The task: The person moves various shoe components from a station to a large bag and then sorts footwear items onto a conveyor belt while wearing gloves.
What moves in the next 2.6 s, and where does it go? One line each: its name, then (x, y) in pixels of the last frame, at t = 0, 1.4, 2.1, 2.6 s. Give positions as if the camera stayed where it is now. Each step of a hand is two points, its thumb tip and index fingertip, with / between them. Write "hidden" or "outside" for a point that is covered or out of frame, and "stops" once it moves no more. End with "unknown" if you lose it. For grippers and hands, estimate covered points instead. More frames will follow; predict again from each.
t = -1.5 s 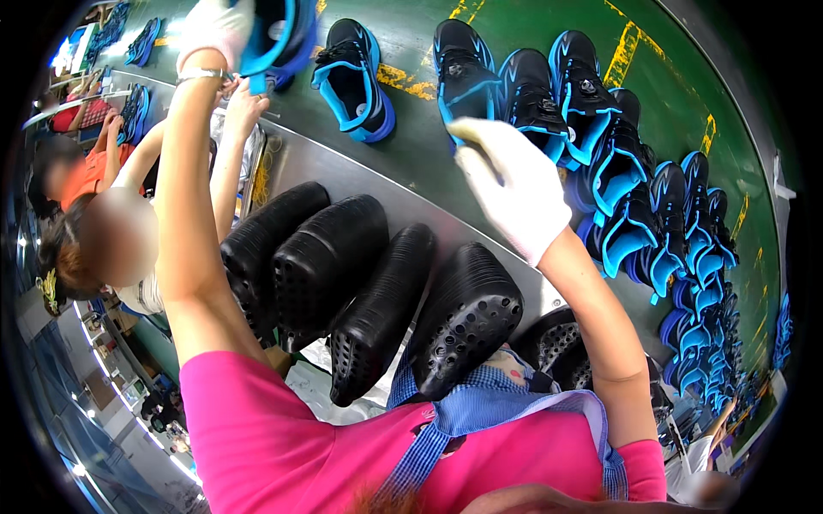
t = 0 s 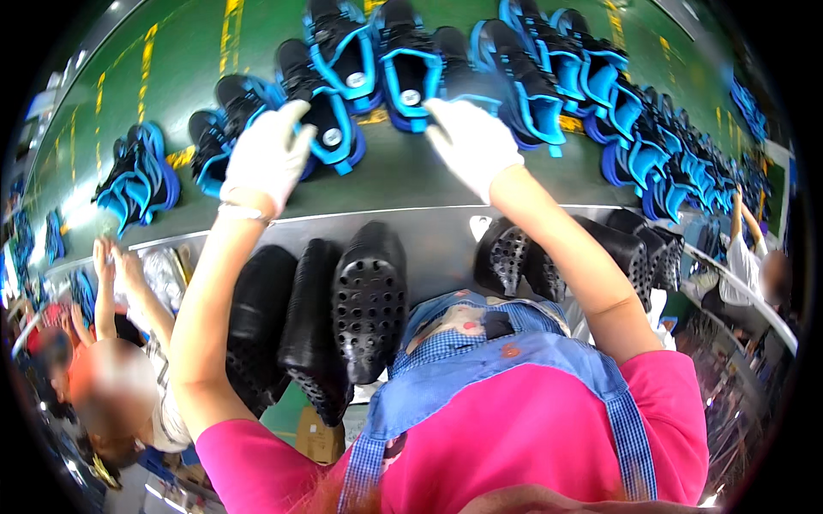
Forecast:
black and blue sneaker: (247, 109) (247, 109) (247, 109) (247, 131)
black and blue sneaker: (318, 105) (663, 335) (653, 316) hidden
black and blue sneaker: (463, 77) (663, 365) (663, 340) hidden
left hand: (302, 133)/(294, 106) (652, 363)/(655, 350) (641, 298)/(638, 280) (267, 162)/(252, 165)
right hand: (418, 132)/(419, 119) (643, 363)/(643, 363) (664, 334)/(666, 328) (648, 289)/(649, 282)

